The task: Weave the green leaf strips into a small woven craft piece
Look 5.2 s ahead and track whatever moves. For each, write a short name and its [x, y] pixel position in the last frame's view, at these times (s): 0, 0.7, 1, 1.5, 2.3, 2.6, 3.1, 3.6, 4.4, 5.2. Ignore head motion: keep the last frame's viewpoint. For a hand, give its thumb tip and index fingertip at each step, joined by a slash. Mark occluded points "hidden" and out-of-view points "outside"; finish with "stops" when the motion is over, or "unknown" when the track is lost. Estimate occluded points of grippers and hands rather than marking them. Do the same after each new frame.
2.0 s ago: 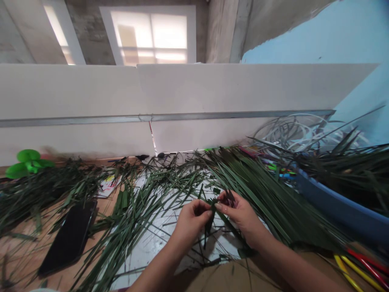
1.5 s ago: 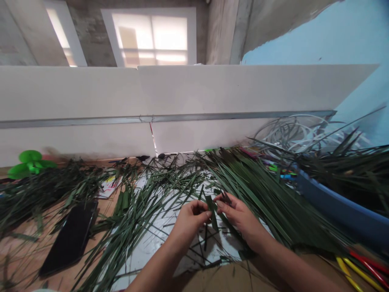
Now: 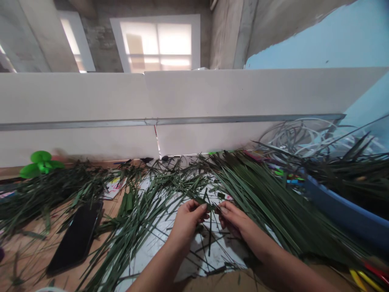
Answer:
green leaf strip: [207, 205] [208, 207] [208, 207] [208, 207] [208, 207] [209, 207] [211, 208] [213, 209] stops
small pink-handled scissors: [224, 205] [223, 211] [223, 210] [222, 210] [222, 213] [223, 212] [224, 213] hidden hidden hidden
left hand: [211, 204]/[204, 210] [214, 207]/[206, 213] [215, 207]/[206, 212] [215, 208]/[207, 214] [218, 213]/[211, 218] [212, 202]/[207, 209] [216, 208]/[210, 214] [219, 212]/[212, 218] [216, 207]/[209, 212] [222, 214]/[215, 218]

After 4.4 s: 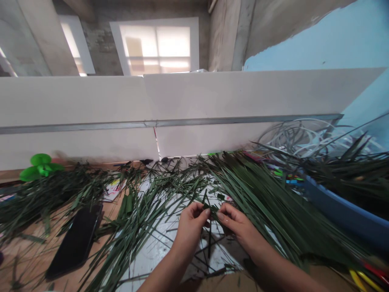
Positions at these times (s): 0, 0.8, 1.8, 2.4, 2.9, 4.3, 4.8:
green leaf strip: [213, 211] [214, 212] [215, 209] [217, 211] [219, 213] [222, 215] [214, 211]
left hand: [215, 209]/[208, 213] [221, 215]/[214, 220] [205, 201]/[199, 204] [206, 207]/[205, 208] [217, 221]/[215, 217] [220, 216]/[216, 222] [218, 215]/[211, 216]
right hand: [218, 212]/[222, 221] [217, 213]/[221, 222] [222, 204]/[222, 209] [222, 207]/[223, 205] [223, 209]/[223, 204] [225, 214]/[223, 209] [220, 210]/[219, 205]

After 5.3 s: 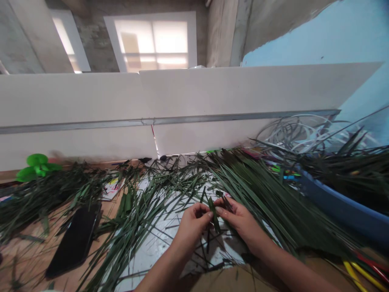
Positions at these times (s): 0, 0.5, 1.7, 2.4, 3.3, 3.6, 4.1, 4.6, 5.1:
left hand: [218, 212]/[210, 215] [211, 204]/[203, 208] [215, 208]/[206, 212] [219, 212]/[209, 215] [213, 203]/[205, 209] [216, 208]/[207, 213] [218, 212]/[210, 216] [221, 212]/[212, 216] [205, 199]/[199, 204]
right hand: [217, 207]/[215, 206] [216, 205]/[213, 211] [214, 208]/[217, 218] [215, 208]/[217, 216] [215, 208]/[218, 217] [215, 210]/[216, 216] [215, 210]/[216, 216] [215, 210]/[217, 217] [217, 204]/[216, 204]

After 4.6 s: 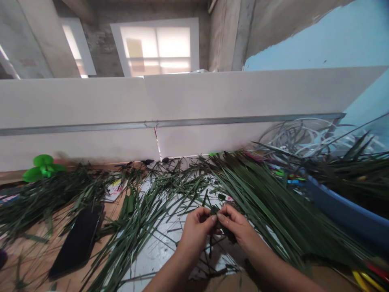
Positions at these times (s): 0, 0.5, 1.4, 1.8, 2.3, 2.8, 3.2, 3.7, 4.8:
small pink-handled scissors: hidden [229, 205] [234, 206] [225, 215] [224, 223] [221, 223] [221, 224] [221, 224] hidden
left hand: [224, 215]/[214, 220] [208, 202]/[201, 207] [223, 218]/[215, 219] [216, 210]/[209, 213] [217, 212]/[209, 214] [218, 213]/[209, 215] [218, 214]/[209, 216] [219, 213]/[210, 215] [222, 215]/[214, 218]
right hand: [217, 214]/[220, 221] [220, 207]/[218, 207] [220, 210]/[225, 213] [223, 205]/[217, 212] [218, 212]/[215, 218] [217, 212]/[217, 220] stops

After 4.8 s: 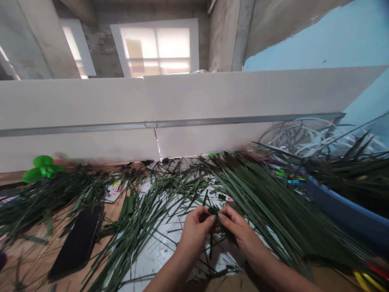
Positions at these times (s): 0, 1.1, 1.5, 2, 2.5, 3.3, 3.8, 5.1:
green leaf strip: [216, 214] [190, 238] [192, 235] [204, 221] [224, 271] [235, 286] [235, 282] [231, 282]
left hand: [222, 215]/[215, 219] [188, 194]/[185, 194] [190, 195]/[186, 195] [187, 197]/[182, 197] [203, 241]/[201, 239] [221, 267]/[215, 261] [228, 281]/[219, 275] [229, 259]/[223, 260]
right hand: [218, 213]/[218, 221] [224, 219]/[215, 213] [207, 231]/[204, 235] [218, 226]/[220, 225] [240, 262]/[236, 251] [243, 259]/[239, 252] [246, 254]/[239, 242] [225, 237]/[223, 238]

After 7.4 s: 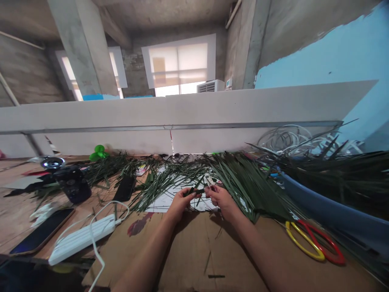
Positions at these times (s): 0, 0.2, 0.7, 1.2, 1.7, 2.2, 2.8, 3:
small pink-handled scissors: [212, 188] [214, 190] [207, 191] [206, 196] [205, 195] [206, 196] [211, 190] [212, 190]
left hand: [198, 193]/[198, 191] [203, 197]/[201, 198] [198, 192]/[195, 195] [201, 195]/[200, 196] [199, 195]/[198, 196] [202, 196]/[201, 197] [201, 193]/[202, 201] [202, 196]/[202, 202]
right hand: [206, 189]/[207, 191] [203, 193]/[208, 193] [206, 187]/[203, 195] [203, 191]/[202, 198] [202, 191]/[202, 198] [202, 191]/[203, 198] [203, 192]/[206, 192] [204, 191]/[206, 191]

